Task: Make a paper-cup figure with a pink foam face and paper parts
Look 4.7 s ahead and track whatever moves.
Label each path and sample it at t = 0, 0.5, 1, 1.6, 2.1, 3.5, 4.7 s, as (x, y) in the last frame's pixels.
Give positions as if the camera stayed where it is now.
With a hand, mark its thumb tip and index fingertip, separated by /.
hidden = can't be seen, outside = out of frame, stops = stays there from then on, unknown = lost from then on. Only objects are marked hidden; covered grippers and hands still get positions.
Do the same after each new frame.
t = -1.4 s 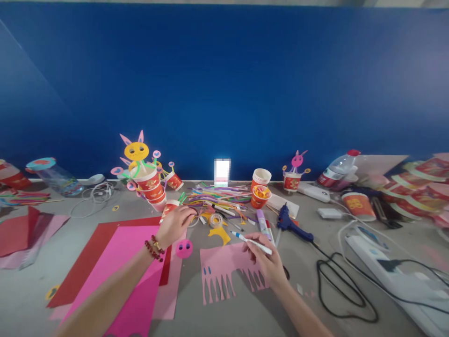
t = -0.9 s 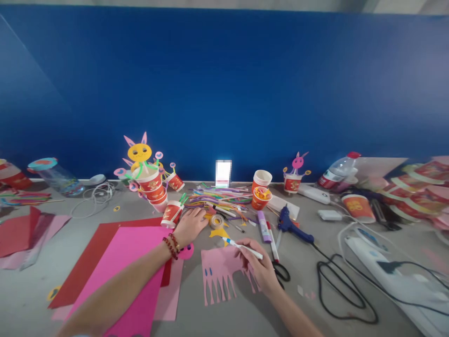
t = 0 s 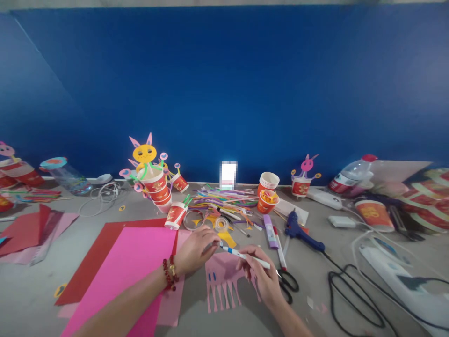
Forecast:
white marker with blue band: (246, 257) (247, 258) (248, 264) (241, 252) (238, 233) (233, 231) (233, 231)
black-handled scissors: (283, 278) (283, 278) (283, 278) (283, 278) (283, 278) (269, 293) (260, 254)
light pink fringed paper: (230, 271) (230, 271) (230, 271) (230, 271) (230, 271) (234, 291) (224, 268)
left hand: (218, 244)/(221, 245) (220, 247)/(223, 249) (225, 256)/(225, 262) (218, 245)/(220, 247) (222, 236)/(226, 232) (209, 256)/(210, 260) (210, 254)/(205, 256)
right hand: (245, 253)/(239, 254) (245, 253)/(239, 256) (246, 256)/(240, 263) (252, 249)/(247, 242) (282, 262)/(278, 264) (262, 297)/(262, 290) (248, 257)/(250, 248)

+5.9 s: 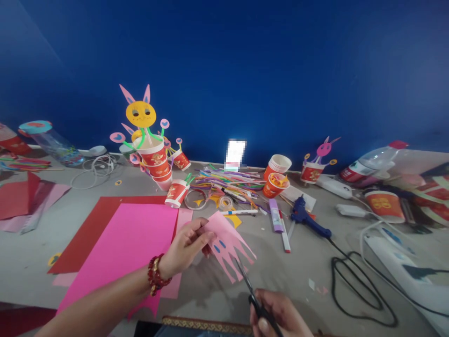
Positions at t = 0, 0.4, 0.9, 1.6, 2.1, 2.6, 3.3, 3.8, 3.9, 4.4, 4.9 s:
left hand: (214, 232)/(212, 236) (217, 242)/(215, 243) (218, 240)/(216, 242) (218, 239)/(217, 242) stops

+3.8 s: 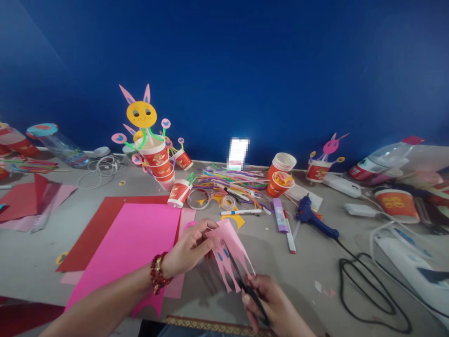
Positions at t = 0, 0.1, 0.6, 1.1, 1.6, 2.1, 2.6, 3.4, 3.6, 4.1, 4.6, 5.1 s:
left hand: (219, 238)/(218, 233) (218, 238)/(218, 233) (218, 237)/(219, 233) (219, 238)/(220, 233) (218, 238)/(222, 233) (219, 239)/(224, 235) (219, 236)/(222, 233) (231, 254)/(226, 261) (231, 256)/(227, 263) (232, 259)/(225, 266) stops
right hand: (238, 290)/(252, 309) (239, 291)/(253, 307) (238, 295)/(251, 309) (239, 298)/(252, 312) (238, 300)/(253, 313) (240, 300)/(255, 314) (238, 295)/(256, 308) (245, 305)/(248, 313) (244, 302)/(245, 310) (242, 303)/(242, 308) (240, 302)/(244, 309) (240, 300)/(244, 310)

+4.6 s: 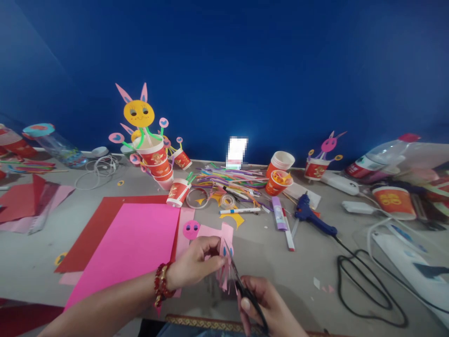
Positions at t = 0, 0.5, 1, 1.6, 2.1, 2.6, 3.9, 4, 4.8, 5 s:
left hand: (231, 258)/(223, 265) (231, 258)/(223, 265) (232, 259)/(225, 265) (231, 259)/(223, 265) (226, 253)/(215, 259) (228, 256)/(219, 262) (227, 255)/(221, 262) (227, 255)/(221, 262) (226, 256)/(228, 259) (225, 252)/(229, 257)

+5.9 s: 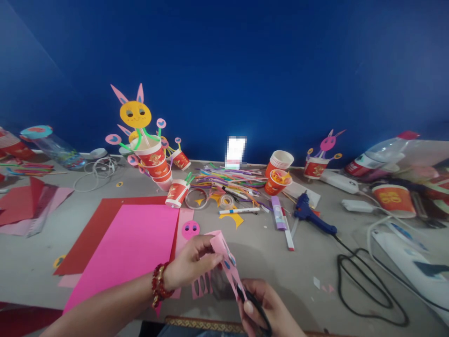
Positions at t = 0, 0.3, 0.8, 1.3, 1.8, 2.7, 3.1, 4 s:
black-handled scissors: (243, 292) (243, 292) (243, 292) (243, 292) (242, 293) (241, 293) (242, 293) (239, 284)
right hand: (244, 303)/(239, 309) (244, 303)/(239, 309) (242, 303)/(240, 308) (244, 306)/(238, 312) (243, 304)/(240, 311) (242, 304)/(239, 310) (243, 304)/(240, 308) (235, 288)/(237, 301)

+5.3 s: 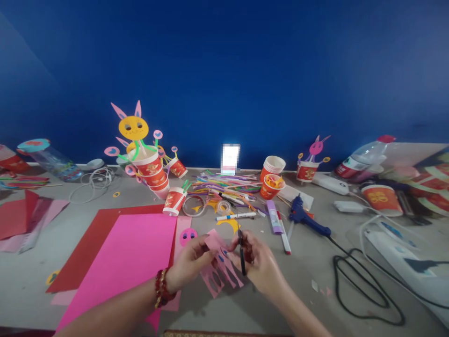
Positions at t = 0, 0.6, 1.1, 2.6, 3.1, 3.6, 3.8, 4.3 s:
black-handled scissors: (241, 247) (241, 246) (261, 236) hidden (238, 295) stops
small pink paper ear with blue center: (229, 253) (227, 256) (249, 243) (247, 249) stops
left hand: (219, 249)/(220, 252) (218, 247)/(218, 259) (215, 241)/(212, 257) (217, 247)/(218, 256) (219, 252)/(220, 260) stops
right hand: (227, 257)/(233, 250) (224, 259)/(231, 251) (250, 244)/(257, 241) unknown

